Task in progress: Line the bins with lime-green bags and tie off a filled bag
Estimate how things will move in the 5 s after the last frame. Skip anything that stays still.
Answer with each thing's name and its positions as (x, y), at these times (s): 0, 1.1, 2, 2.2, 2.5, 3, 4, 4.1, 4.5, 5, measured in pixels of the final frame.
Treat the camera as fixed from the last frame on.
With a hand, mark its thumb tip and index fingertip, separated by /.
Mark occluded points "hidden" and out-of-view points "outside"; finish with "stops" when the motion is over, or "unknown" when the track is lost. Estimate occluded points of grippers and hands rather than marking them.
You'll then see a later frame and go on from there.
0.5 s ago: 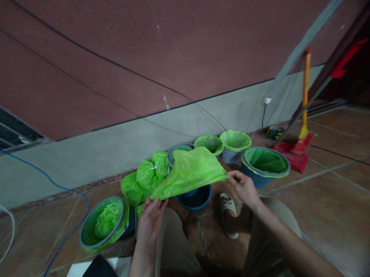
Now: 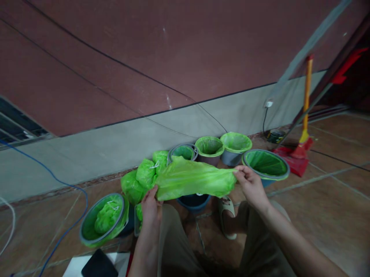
lime-green plastic bin bag: (194, 179) (211, 178) (210, 191) (212, 188) (213, 187) (222, 170) (206, 159) (212, 159) (209, 170) (214, 168)
left hand: (157, 184)/(154, 186) (190, 194)/(192, 190) (180, 195)/(178, 187) (176, 195)/(172, 186) (179, 194)/(172, 183) (199, 162)/(182, 143) (166, 164)/(169, 159) (165, 167)/(168, 162) (161, 166)/(164, 160) (163, 169)/(166, 165)
right hand: (233, 171)/(235, 172) (219, 142)/(223, 144) (230, 166)/(224, 162) (248, 157)/(242, 153) (252, 157)/(247, 154) (206, 170)/(201, 173) (230, 167)/(228, 166) (228, 170)/(228, 169) (252, 192)/(240, 188) (263, 179)/(263, 177)

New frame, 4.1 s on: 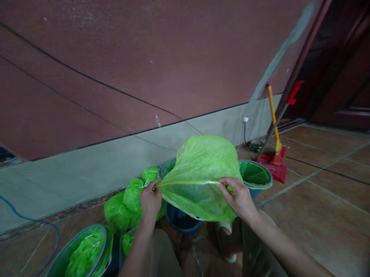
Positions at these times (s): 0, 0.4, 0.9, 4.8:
lime-green plastic bin bag: (202, 175) (200, 188) (206, 185) (250, 266)
left hand: (156, 188)/(159, 181) (151, 188)/(154, 180) (154, 190)/(157, 185) (204, 243)/(203, 231)
right hand: (218, 187)/(218, 185) (243, 207)/(231, 203) (250, 193)/(250, 190) (264, 213)/(267, 203)

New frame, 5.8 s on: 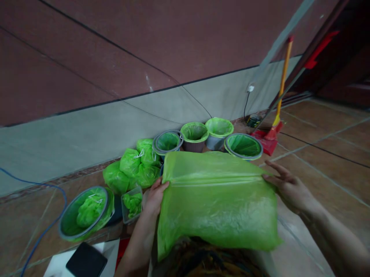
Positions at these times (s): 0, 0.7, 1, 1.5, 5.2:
lime-green plastic bin bag: (219, 200) (204, 188) (200, 193) (203, 188) (183, 177)
left hand: (169, 183)/(167, 177) (145, 171)/(145, 163) (149, 174)/(150, 164) (148, 176)/(150, 176) (178, 173)/(177, 174)
right hand: (262, 174)/(262, 161) (254, 193)/(243, 178) (245, 176)/(243, 178) (239, 161)/(233, 156) (186, 167)/(182, 165)

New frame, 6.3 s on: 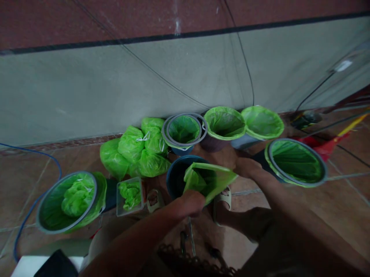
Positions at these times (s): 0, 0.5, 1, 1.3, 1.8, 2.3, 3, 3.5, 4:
lime-green plastic bin bag: hidden (198, 195) (204, 181) (207, 183) (205, 184) (193, 183) (198, 183) (199, 183) (193, 180)

